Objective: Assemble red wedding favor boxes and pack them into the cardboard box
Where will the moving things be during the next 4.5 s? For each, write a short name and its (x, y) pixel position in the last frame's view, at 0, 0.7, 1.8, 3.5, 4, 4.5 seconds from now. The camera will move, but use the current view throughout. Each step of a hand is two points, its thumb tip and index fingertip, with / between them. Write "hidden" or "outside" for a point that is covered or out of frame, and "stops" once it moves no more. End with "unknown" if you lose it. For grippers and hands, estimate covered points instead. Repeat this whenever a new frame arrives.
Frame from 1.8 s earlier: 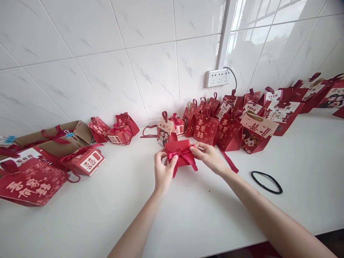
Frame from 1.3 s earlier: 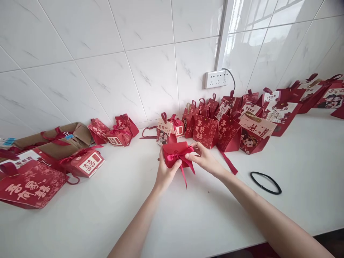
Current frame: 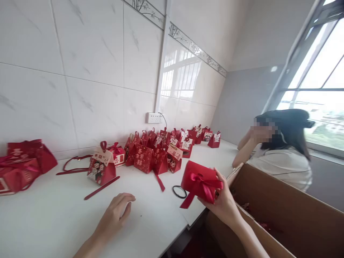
plain red favor box with ribbon bow: (200, 182) (330, 220) (280, 208) outside outside outside
left hand: (131, 204)/(135, 202) (191, 214)/(198, 218) (192, 211)/(197, 216) (188, 217)/(194, 224) (187, 219)/(195, 223) (191, 217)/(195, 222)
right hand: (200, 193)/(213, 167) (319, 229)/outside (280, 223)/(307, 191) outside outside outside

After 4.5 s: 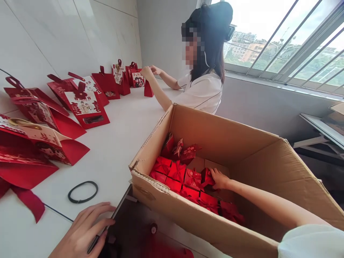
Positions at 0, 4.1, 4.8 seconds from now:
left hand: (104, 228)/(114, 226) (127, 214)/(126, 206) unknown
right hand: (216, 189)/(208, 169) (147, 135)/(155, 134) outside

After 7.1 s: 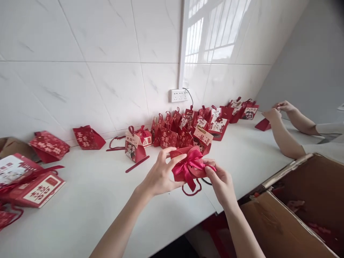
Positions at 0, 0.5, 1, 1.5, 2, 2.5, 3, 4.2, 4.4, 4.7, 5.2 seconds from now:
red favor box with bow, cream label and cord handle: (188, 164) (194, 175) (194, 175) (195, 175) (194, 183) (195, 183) (195, 183) (196, 184) (194, 184) (191, 188) outside
left hand: (183, 180)/(186, 155) (190, 186)/(196, 171) (190, 188)/(197, 174) (196, 189)/(196, 174) (187, 170)/(182, 167) (189, 175)/(181, 181) (184, 172)/(179, 181) (199, 171)/(193, 159) (201, 176)/(197, 162) (200, 185)/(199, 170) (245, 191)/(252, 189)
right hand: (205, 165)/(202, 170) (204, 189)/(203, 198) (218, 174)/(216, 186) (207, 172)/(210, 180) (207, 169)/(217, 184) (205, 169)/(211, 182) (209, 172)/(211, 185) (212, 189)/(209, 164) (204, 196)/(203, 160) (202, 208)/(201, 166) outside

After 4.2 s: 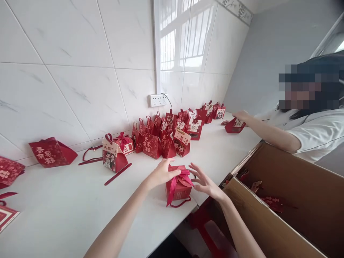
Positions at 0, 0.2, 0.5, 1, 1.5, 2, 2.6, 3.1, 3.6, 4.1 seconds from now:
red favor box with bow, cream label and cord handle: (179, 184) (178, 185) (176, 190) (307, 231) outside (301, 175) (291, 179) (293, 177) outside outside
left hand: (180, 171)/(175, 160) (182, 175)/(179, 163) (182, 184)/(180, 171) (218, 182)/(223, 179) (229, 190)/(247, 186) (230, 192)/(247, 187) (230, 193)/(247, 188) (235, 193)/(243, 191) (233, 193)/(243, 189) (231, 190)/(248, 184)
right hand: (193, 186)/(189, 164) (187, 194)/(184, 161) (185, 206)/(182, 166) outside outside (307, 188)/outside (296, 192)/(327, 170) (296, 190)/(331, 174) outside outside

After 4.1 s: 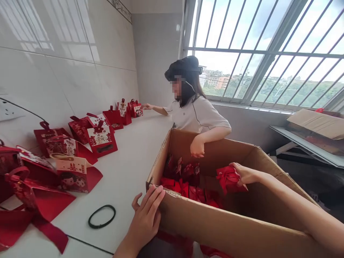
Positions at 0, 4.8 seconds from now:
right hand: (239, 183)/(228, 168) (78, 115)/(69, 129)

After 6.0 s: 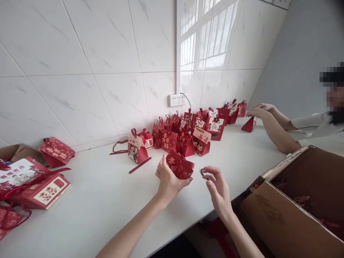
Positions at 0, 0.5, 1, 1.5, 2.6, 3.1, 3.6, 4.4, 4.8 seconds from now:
red floral triangular favor box with ribbon loop: (180, 166) (184, 177) (186, 180) stops
left hand: (189, 176)/(164, 153) (185, 168)/(184, 154) (187, 166)/(188, 168) (188, 168)/(186, 171) (184, 169)/(187, 170) (183, 169)/(187, 171) (183, 169)/(186, 169) (185, 169)/(189, 170) (186, 170)/(188, 170)
right hand: (207, 178)/(204, 170) (195, 161)/(194, 160) (188, 155)/(189, 153) (189, 168)/(189, 170) stops

